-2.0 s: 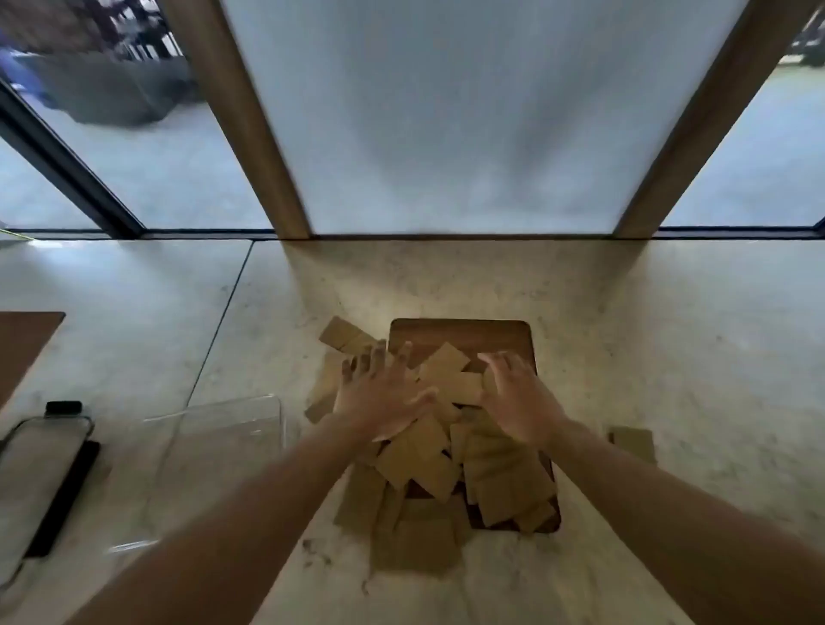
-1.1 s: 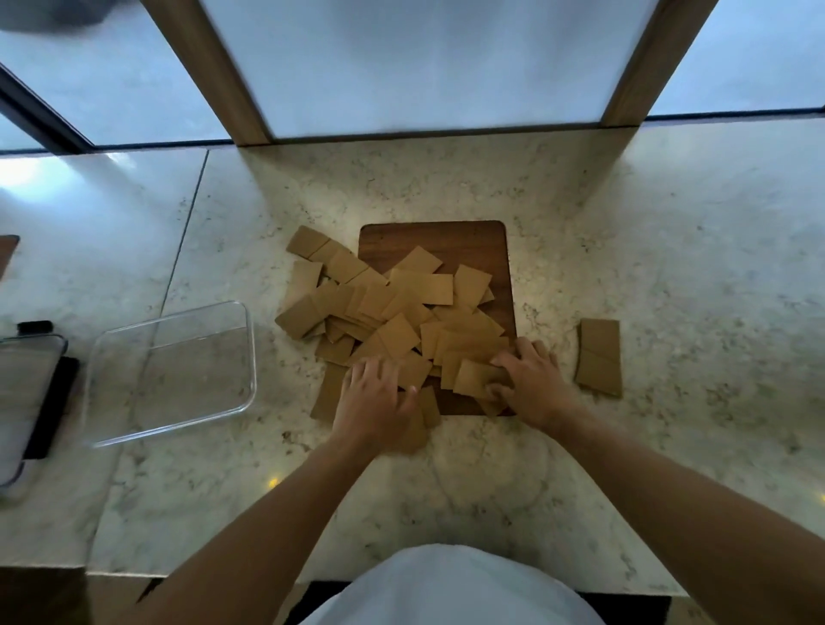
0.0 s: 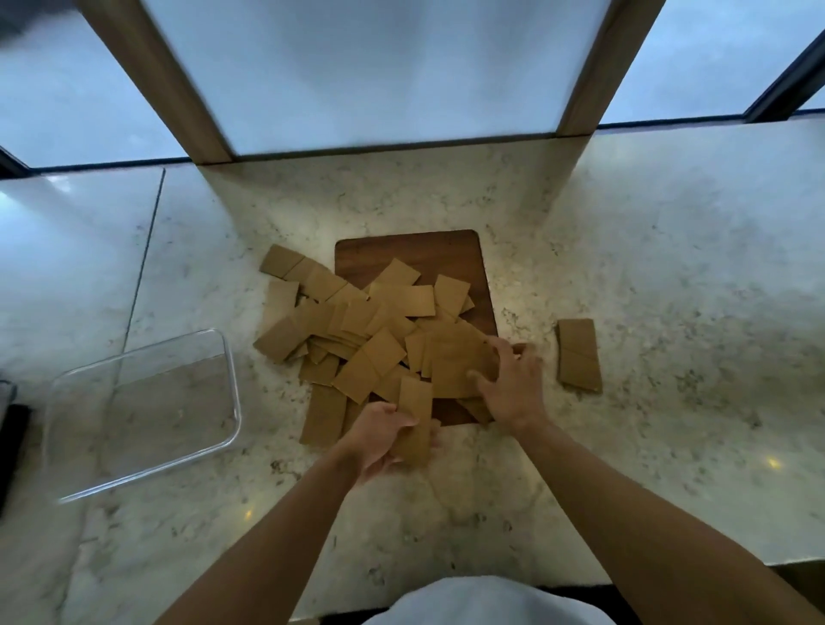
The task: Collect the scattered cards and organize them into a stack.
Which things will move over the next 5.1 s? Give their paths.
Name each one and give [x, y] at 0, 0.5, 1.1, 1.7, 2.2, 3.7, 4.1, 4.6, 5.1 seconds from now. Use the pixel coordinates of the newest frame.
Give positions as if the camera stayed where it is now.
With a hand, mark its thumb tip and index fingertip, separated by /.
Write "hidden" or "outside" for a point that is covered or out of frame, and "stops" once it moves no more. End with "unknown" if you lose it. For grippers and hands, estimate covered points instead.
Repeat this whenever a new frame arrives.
stack of brown cardboard cards: [412, 419] [439, 384] [399, 376] [402, 366] [389, 383] [334, 368] [339, 350] [327, 385] [314, 422]
left hand: [415, 420]/[424, 427] [463, 382]/[451, 383] [407, 343]/[414, 349] [416, 388]/[409, 330] [390, 373]/[398, 340] [312, 370]/[303, 352] [312, 316]/[315, 327] [297, 350]/[335, 350] [268, 386]/[289, 388]
right hand: [470, 372]/[491, 343] [469, 386]/[464, 386] [482, 345]/[473, 345] [463, 323]/[482, 309] [386, 334]/[384, 321] [345, 346]/[357, 311] [389, 309]/[407, 293] [321, 360]/[318, 353] [328, 371]/[317, 342]

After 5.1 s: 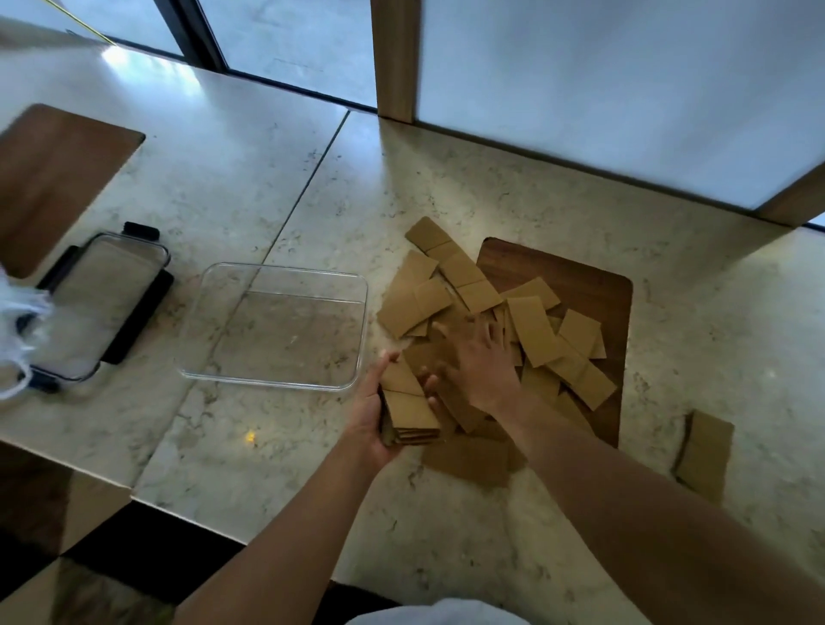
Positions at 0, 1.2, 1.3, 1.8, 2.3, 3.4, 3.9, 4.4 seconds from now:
stack of brown cardboard cards: [407, 402] [421, 385] [438, 402] [469, 370] [515, 383] [430, 299] [440, 293] [426, 287]
left hand: [397, 354]/[410, 364] [449, 344]/[437, 361] [488, 375]/[476, 379] [490, 359]/[475, 330] [541, 374]/[531, 366] [437, 280]/[411, 257] [456, 271]/[439, 261] [435, 255]/[407, 249]
right hand: [442, 361]/[440, 329] [500, 392]/[486, 382] [489, 392]/[474, 381] [521, 338]/[548, 330] [530, 331]/[539, 307] [459, 294]/[480, 261] [455, 269]/[447, 266] [458, 238]/[468, 240]

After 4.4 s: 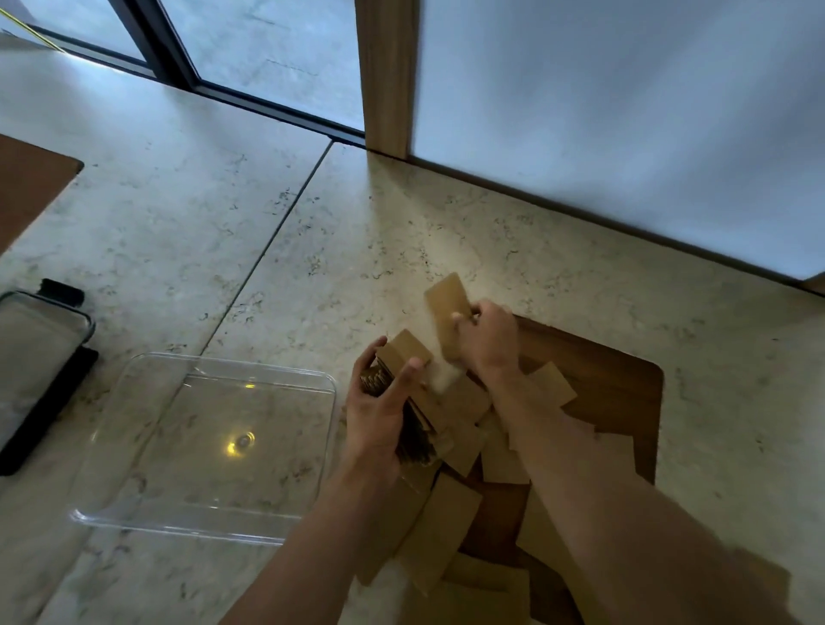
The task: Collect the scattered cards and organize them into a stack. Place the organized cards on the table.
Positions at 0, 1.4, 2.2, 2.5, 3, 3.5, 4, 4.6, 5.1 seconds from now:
stack of brown cardboard cards: [412, 397] [510, 496] [508, 489] [524, 495] [494, 478] [495, 476] [622, 503] [663, 407] [639, 410]
left hand: [424, 362]/[391, 337] [536, 515]/[520, 478] [528, 488]/[498, 454] [554, 472]/[528, 440] [512, 470]/[486, 446] [514, 464]/[487, 420] [639, 514]/[624, 437] [633, 374]/[619, 345] [610, 368]/[612, 342]
right hand: [456, 313]/[469, 311] [580, 443]/[593, 418] [594, 475]/[607, 425] [614, 466]/[598, 480] [539, 455]/[526, 465] [617, 427]/[620, 429] [629, 547]/[579, 503] [669, 421]/[713, 379] [691, 403]/[692, 385]

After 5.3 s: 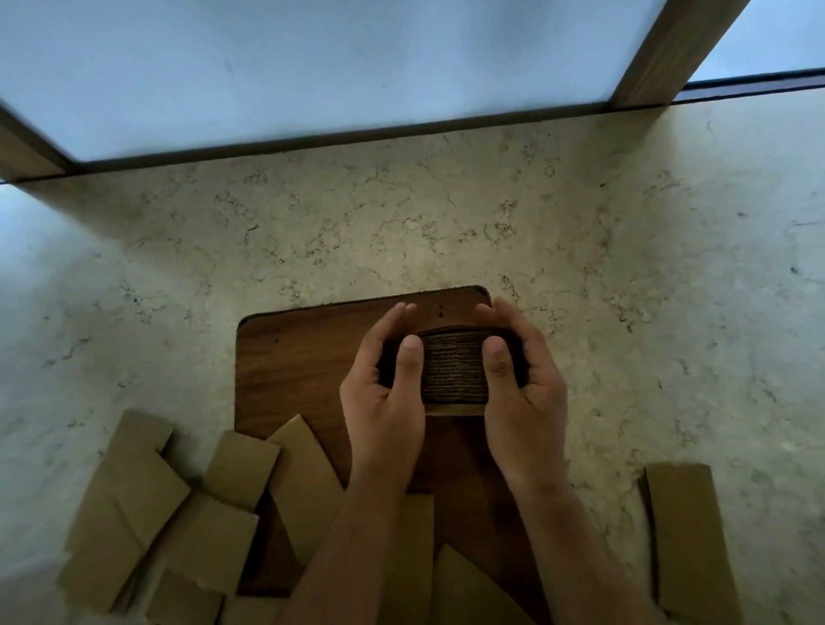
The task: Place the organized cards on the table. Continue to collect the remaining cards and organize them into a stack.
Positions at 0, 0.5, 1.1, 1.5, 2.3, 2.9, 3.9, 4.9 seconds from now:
stack of brown cardboard cards: [452, 370] [443, 375] outside [749, 553] [732, 547] [733, 565] stops
stack of brown cardboard cards: hidden hidden [225, 577] [225, 577] [225, 577] [225, 577] [225, 577] [232, 536]
left hand: [402, 338]/[401, 307] [410, 338]/[426, 328] [601, 477]/[577, 410] [786, 603]/[664, 473] [802, 616]/[663, 477] outside/[604, 487] outside [217, 546]/[248, 536]
right hand: [500, 336]/[497, 300] [438, 417]/[437, 320] outside/[810, 525] [771, 572]/[733, 519] [796, 556]/[745, 578] outside/[809, 530] [525, 624]/[531, 610] [300, 503]/[291, 520]

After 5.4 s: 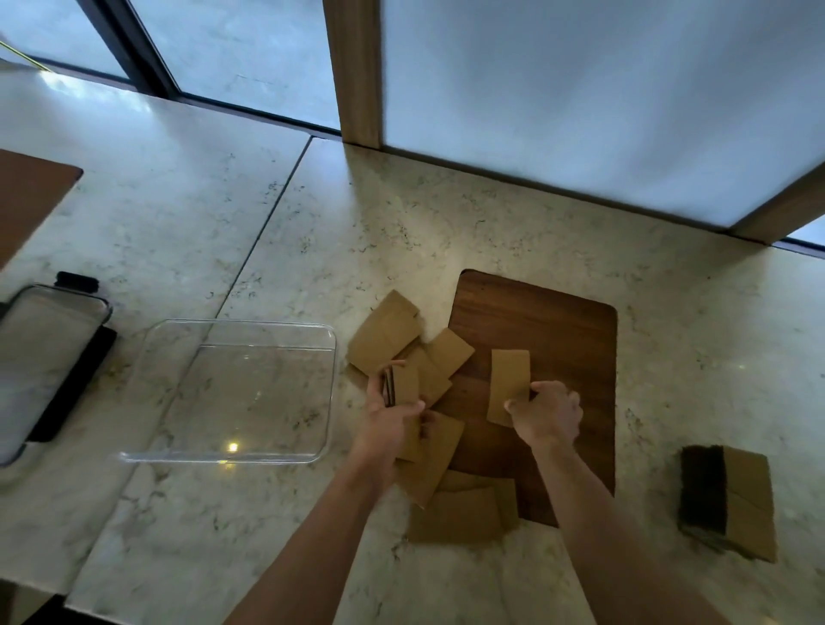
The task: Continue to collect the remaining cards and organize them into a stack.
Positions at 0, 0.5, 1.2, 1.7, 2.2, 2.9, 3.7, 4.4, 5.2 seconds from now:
stack of brown cardboard cards: [402, 406] [394, 423] [371, 475] [371, 493] [391, 484] [305, 542] [415, 469] [391, 423] [429, 432]
left hand: [417, 404]/[405, 368] [418, 399]/[406, 395] [390, 462]/[382, 465] [391, 467]/[381, 437] [422, 498]/[417, 482] [318, 501]/[311, 486] [433, 469]/[432, 443] [412, 416]/[395, 369] [450, 437]/[448, 406]
right hand: [508, 397]/[538, 387] [489, 406]/[471, 414] [437, 453]/[442, 446] [469, 488]/[479, 479] [450, 510]/[463, 460] [379, 467]/[404, 435] [503, 467]/[510, 457] [425, 370]/[446, 348] [445, 369]/[451, 353]

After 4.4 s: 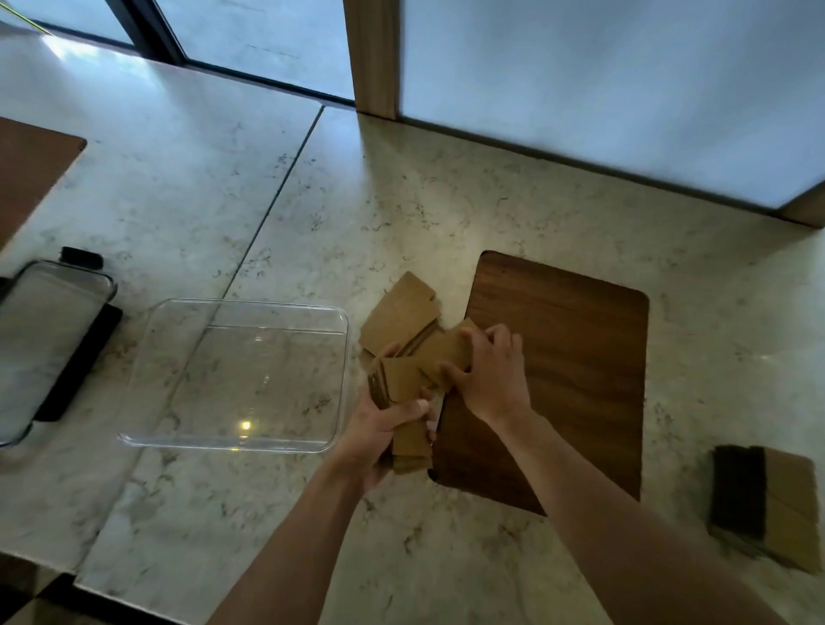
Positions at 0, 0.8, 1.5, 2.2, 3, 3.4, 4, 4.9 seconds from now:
stack of brown cardboard cards: [405, 412] [445, 424] [437, 415] [413, 402] [401, 396] [417, 390] [408, 406] [396, 408]
left hand: [427, 407]/[409, 356] [468, 431]/[465, 396] [446, 376]/[447, 372] [430, 355]/[421, 347] [409, 357]/[400, 352] [418, 344]/[417, 337] [425, 394]/[404, 353] [412, 380]/[393, 364]
right hand: [440, 357]/[463, 335] [464, 358]/[470, 341] [437, 378]/[431, 355] [468, 349]/[467, 322] [449, 298]/[460, 288] [489, 327]/[501, 308] [395, 307]/[414, 257] [428, 333]/[431, 313]

